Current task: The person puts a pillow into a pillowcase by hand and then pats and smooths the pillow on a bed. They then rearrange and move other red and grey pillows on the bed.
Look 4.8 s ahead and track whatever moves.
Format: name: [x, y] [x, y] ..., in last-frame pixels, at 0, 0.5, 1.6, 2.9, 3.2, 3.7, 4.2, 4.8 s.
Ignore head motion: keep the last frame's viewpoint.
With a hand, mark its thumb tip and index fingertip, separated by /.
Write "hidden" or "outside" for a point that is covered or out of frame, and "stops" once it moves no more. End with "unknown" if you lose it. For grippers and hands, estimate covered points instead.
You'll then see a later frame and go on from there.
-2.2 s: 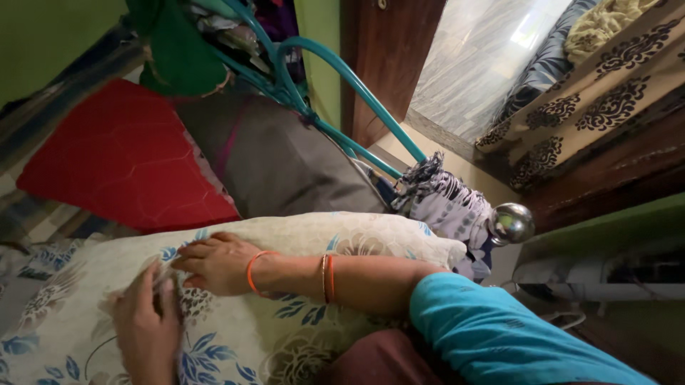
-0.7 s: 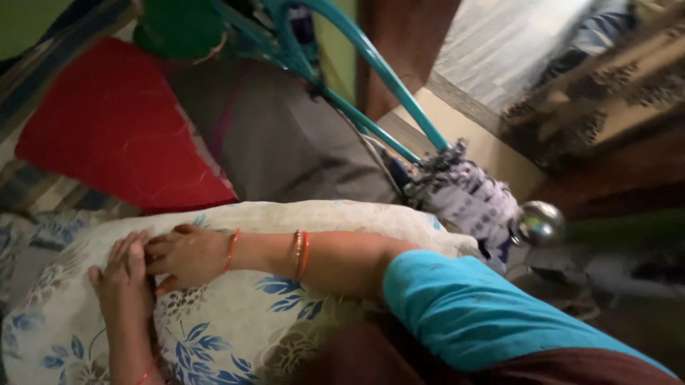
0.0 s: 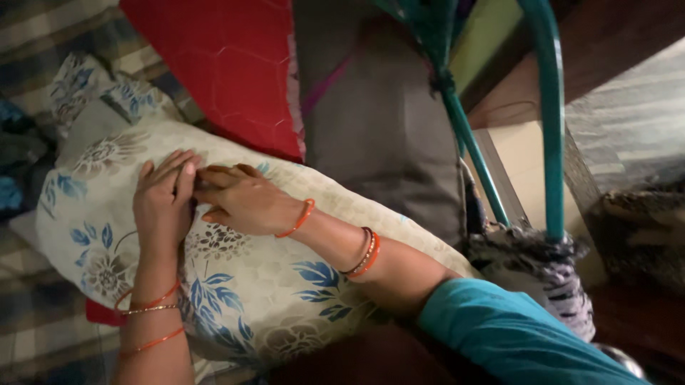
white pillow with blue floral pillowcase: [252, 262] [235, 251] [254, 243] [270, 250] [264, 248] [265, 255] [264, 270] [258, 282]
left hand: [187, 164]/[197, 158] [173, 160]/[179, 150] [168, 116]/[160, 120] [155, 103]/[141, 96] [87, 100]/[83, 86] [197, 170]/[185, 151] [231, 244]/[211, 210] [274, 260]/[255, 253]
right hand: [207, 224]/[196, 200] [207, 230]/[186, 195] [212, 225]/[193, 200] [216, 218]/[195, 194] [216, 210]/[200, 188] [241, 176]/[234, 157] [286, 194]/[288, 179] [293, 193]/[293, 183]

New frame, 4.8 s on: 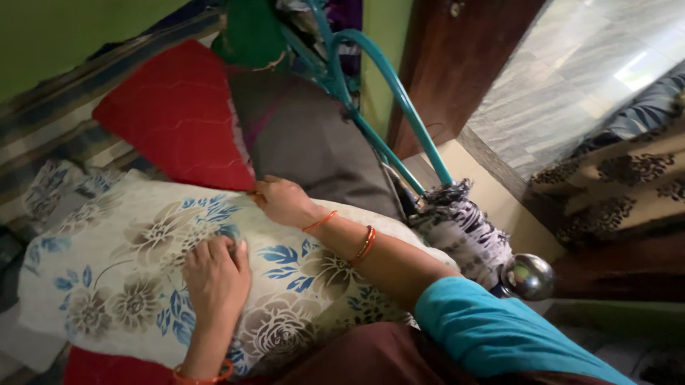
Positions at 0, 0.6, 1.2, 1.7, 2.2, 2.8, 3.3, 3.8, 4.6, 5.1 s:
left hand: [244, 244]/[228, 244] [248, 243]/[225, 240] [207, 269]/[208, 265] [169, 255]/[143, 241] [174, 260]/[149, 240] [163, 271]/[147, 251] [135, 311]/[112, 302] [143, 333]/[163, 333] [204, 336]/[206, 356] [202, 358]/[194, 372]
right hand: [253, 196]/[253, 192] [240, 214]/[234, 190] [267, 213]/[267, 195] [167, 241]/[151, 225] [215, 286]/[192, 273] [182, 259]/[157, 242] [176, 268]/[147, 261] [172, 265]/[143, 260] [165, 263]/[139, 262] [166, 257]/[146, 259]

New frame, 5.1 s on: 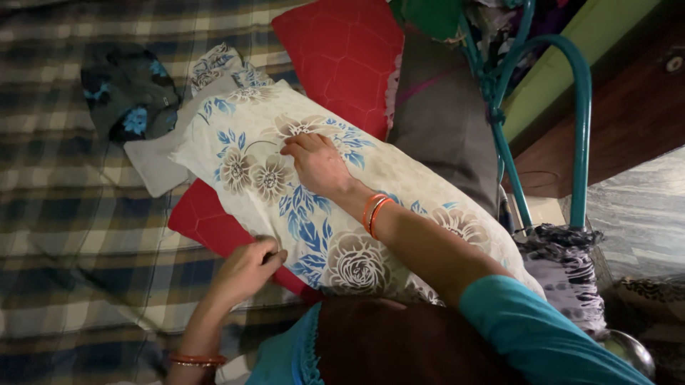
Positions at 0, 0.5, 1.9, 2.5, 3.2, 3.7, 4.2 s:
white pillow with blue floral pillowcase: [340, 198] [347, 197] [342, 200] [340, 205] [332, 205] [345, 208] [356, 208]
left hand: [286, 255]/[273, 262] [332, 299]/[335, 296] [311, 218]/[303, 214] [320, 224]/[320, 226] [340, 264]/[338, 257] [313, 293]/[313, 287] [289, 250]/[305, 247]
right hand: [299, 159]/[285, 152] [297, 156]/[285, 151] [310, 147]/[296, 146] [313, 144]/[301, 143] [317, 136]/[313, 126] [332, 126]/[358, 115] [370, 151]/[393, 150]

